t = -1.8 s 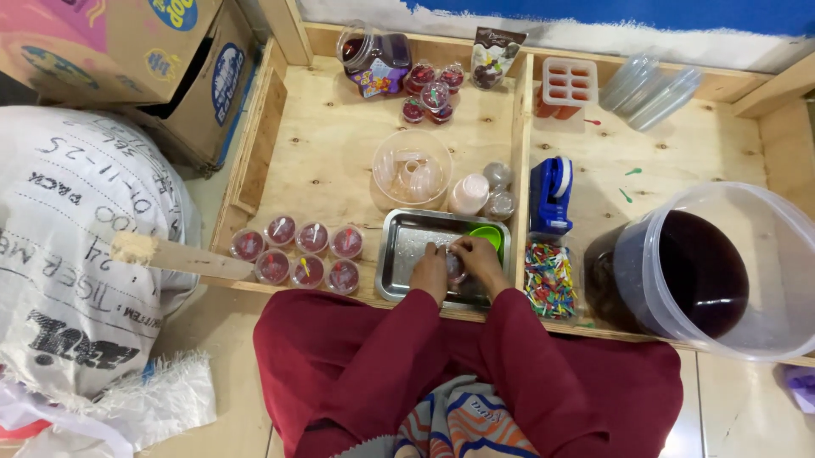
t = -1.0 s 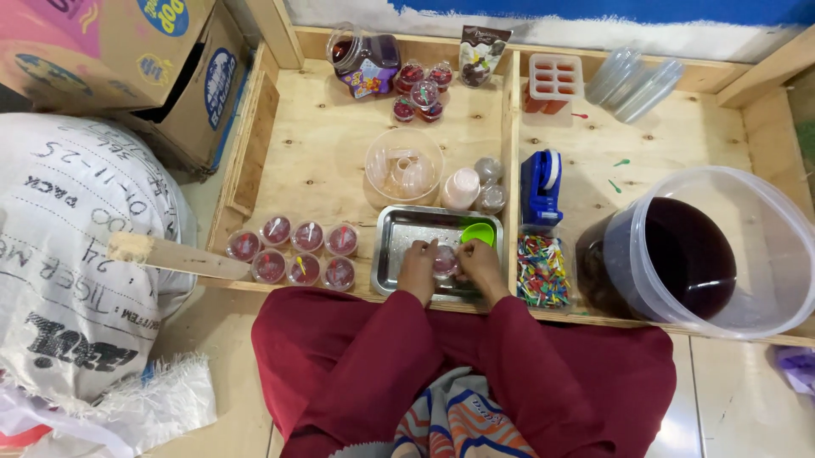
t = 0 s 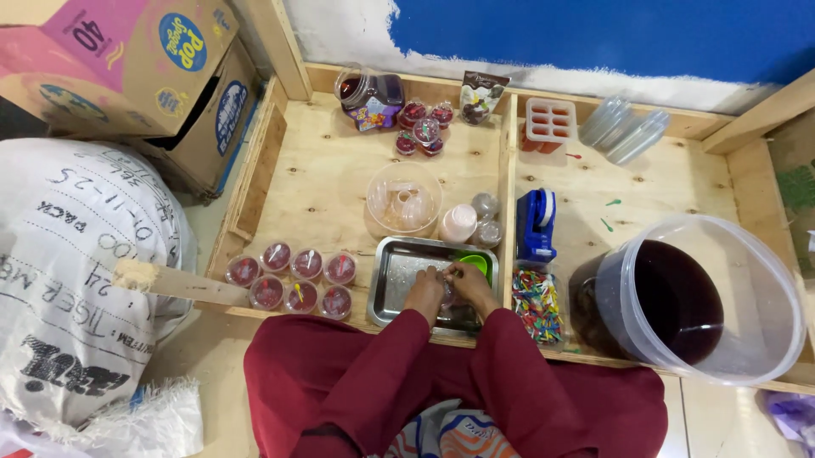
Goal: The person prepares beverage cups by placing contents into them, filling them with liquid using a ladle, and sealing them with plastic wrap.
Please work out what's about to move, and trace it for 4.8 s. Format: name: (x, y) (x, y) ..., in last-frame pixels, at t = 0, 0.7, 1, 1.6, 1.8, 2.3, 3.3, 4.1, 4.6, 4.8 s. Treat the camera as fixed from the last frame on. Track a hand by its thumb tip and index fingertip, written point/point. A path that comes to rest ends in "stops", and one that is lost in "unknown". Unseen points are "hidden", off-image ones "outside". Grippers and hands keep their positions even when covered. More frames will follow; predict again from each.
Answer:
left hand: (436, 285)/(437, 280) (436, 296)/(441, 263) (454, 305)/(433, 269) (446, 311)/(437, 271) (445, 308)/(438, 273) (445, 302)/(439, 271) (449, 302)/(435, 269) (443, 291)/(445, 270) (480, 303)/(472, 268) (520, 311)/(527, 285)
right hand: (445, 278)/(442, 274) (447, 290)/(449, 288) (452, 271)/(451, 270) (442, 271)/(441, 271) (442, 272)/(441, 270) (455, 287)/(452, 274) (449, 267)/(446, 264) (453, 270)/(452, 271) (545, 288)/(543, 284) (547, 300)/(543, 292)

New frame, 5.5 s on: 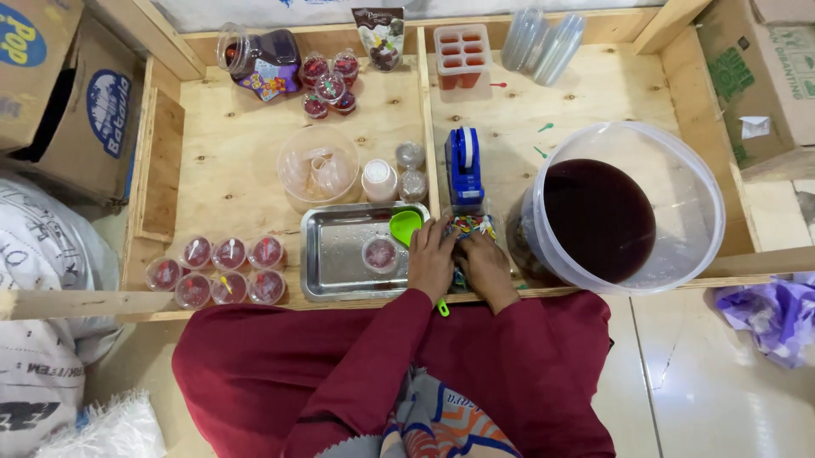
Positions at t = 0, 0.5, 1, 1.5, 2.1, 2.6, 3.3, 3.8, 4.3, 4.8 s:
left hand: (450, 254)/(459, 230) (451, 251)/(457, 232) (465, 241)/(465, 241) (459, 242)/(462, 231) (453, 235)/(452, 226) stops
right hand: (460, 260)/(463, 251) (465, 249)/(466, 244) (468, 237)/(470, 233) (476, 231)/(476, 232) (475, 236)/(471, 230) (485, 233)/(479, 220) (466, 196)/(481, 180) (474, 174)/(478, 178) (473, 198)/(473, 207) (472, 207)/(468, 211)

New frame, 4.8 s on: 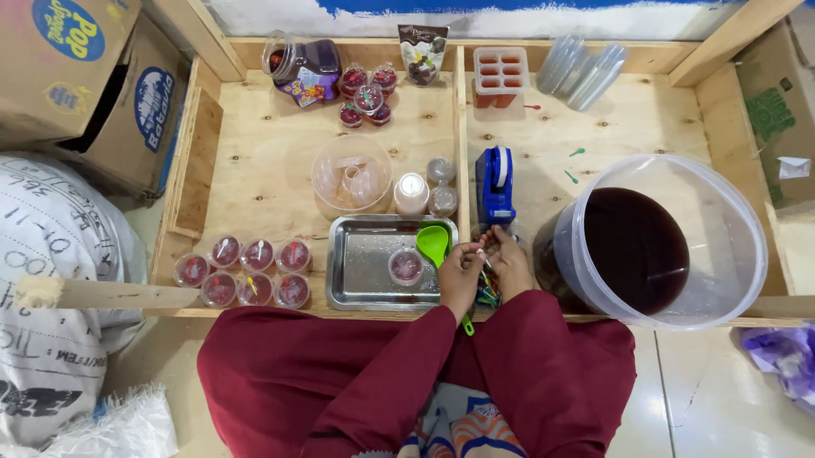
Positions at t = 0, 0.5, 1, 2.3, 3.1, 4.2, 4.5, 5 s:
tiny white plastic spoon: (480, 252) (425, 254) (402, 254) (408, 252) (411, 259) (410, 265) (409, 266) hidden
left hand: (480, 254)/(480, 247) (428, 258)/(427, 250) (409, 254)/(408, 251) (414, 263)/(411, 247) (420, 267)/(415, 256) (416, 268)/(412, 257) (413, 266)/(408, 255) (399, 273)/(396, 257)
right hand: (496, 225)/(492, 228) (482, 240)/(480, 235) (422, 263)/(421, 260) (419, 269)/(420, 257) (421, 260)/(418, 258) (418, 265)/(420, 259) (414, 268)/(417, 263) (409, 267)/(408, 262)

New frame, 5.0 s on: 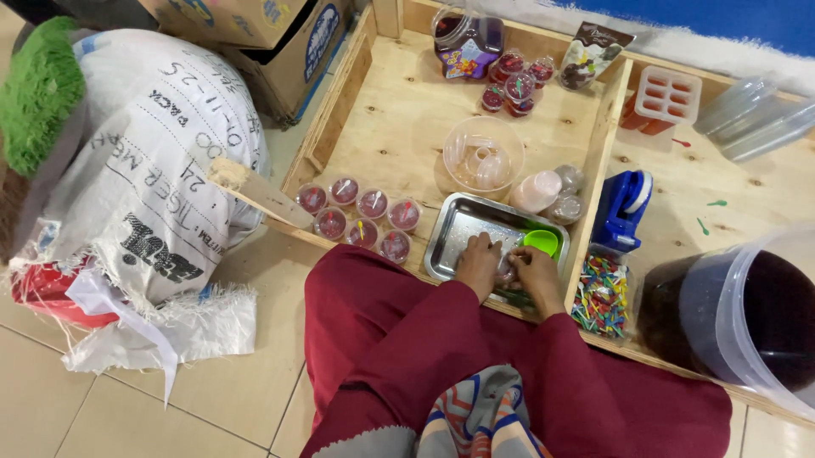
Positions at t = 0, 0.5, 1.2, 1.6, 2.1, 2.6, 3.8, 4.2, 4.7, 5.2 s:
lidded cup of red drink: (506, 270) (501, 262) (435, 224) (351, 216) (319, 216) (324, 216) stops
clear plastic cup without lid: hidden hidden hidden hidden hidden hidden hidden hidden (554, 220) (508, 267)
left hand: (497, 261)/(499, 244) (495, 270)/(499, 238) (419, 235)/(413, 206) (337, 247)/(316, 224) (336, 244)/(310, 224) (336, 244)/(309, 225) (526, 215)/(517, 183) (528, 219)/(515, 184) (567, 251)/(536, 190) (521, 289)/(507, 243)
right hand: (507, 259)/(506, 254) (502, 260)/(506, 253) (448, 215)/(451, 208) (359, 211)/(362, 205) (324, 216)/(327, 210) (341, 214)/(341, 204) (530, 197)/(566, 172) (538, 194)/(564, 174) (577, 216)/(566, 215) (544, 325)/(570, 312)

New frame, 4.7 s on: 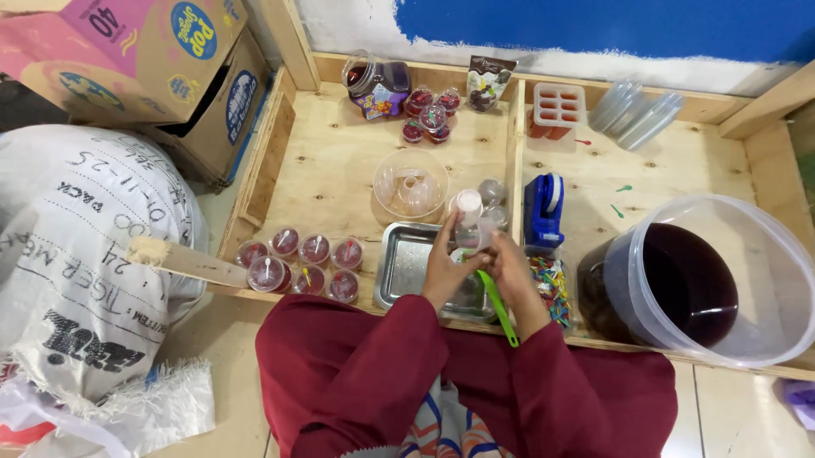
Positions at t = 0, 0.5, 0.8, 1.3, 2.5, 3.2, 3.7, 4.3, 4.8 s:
green plastic ladle: (495, 300) (495, 300) (484, 277) (515, 266) hidden (671, 277) (692, 294) (752, 283) (757, 290)
clear plastic cup without lid: (476, 234) (450, 285) (456, 292) (444, 280) (694, 291) (676, 273) (672, 281) (679, 273) (677, 272)
left hand: (493, 260)/(456, 210) (465, 303)/(444, 263) (470, 312)/(452, 270) (462, 296)/(435, 259) (706, 319)/(693, 261) (699, 305)/(674, 246) (691, 311)/(675, 256) (695, 293)/(679, 243) (695, 295)/(679, 246)
right hand: (493, 228)/(487, 227) (496, 332)/(515, 315) (508, 314)/(513, 301) (562, 304)/(555, 289) (671, 268)/(672, 262) (662, 270)/(668, 275) (686, 290)/(690, 303) (779, 311)/(781, 300) outside/(802, 309)

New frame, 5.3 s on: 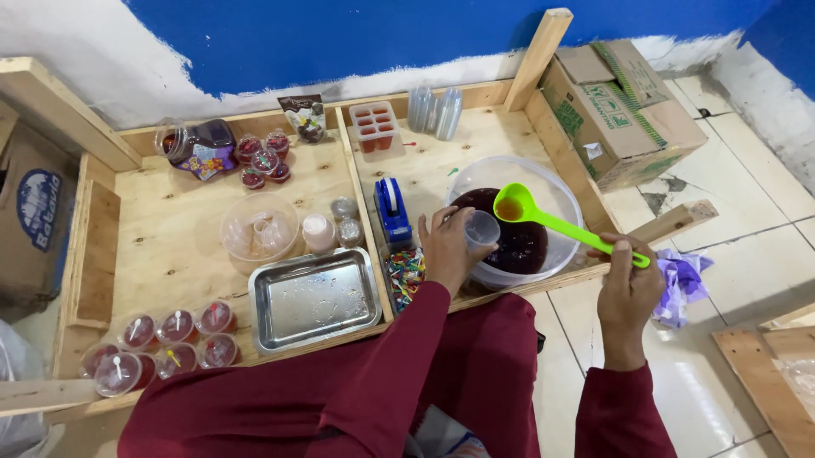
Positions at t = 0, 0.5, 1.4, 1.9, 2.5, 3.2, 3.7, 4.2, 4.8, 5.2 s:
green plastic ladle: (558, 224) (514, 240) (545, 229) (552, 227) (520, 236) (536, 233) (551, 231) (522, 232) (527, 232) (554, 229)
right hand: (625, 243)/(602, 236) (547, 298)/(543, 291) (592, 237)/(576, 239) (621, 252)/(597, 248) (546, 303)/(545, 291) (576, 244)/(570, 245) (615, 260)/(595, 254) (552, 297)/(548, 286) (550, 245)/(546, 244) (613, 247)/(594, 244)

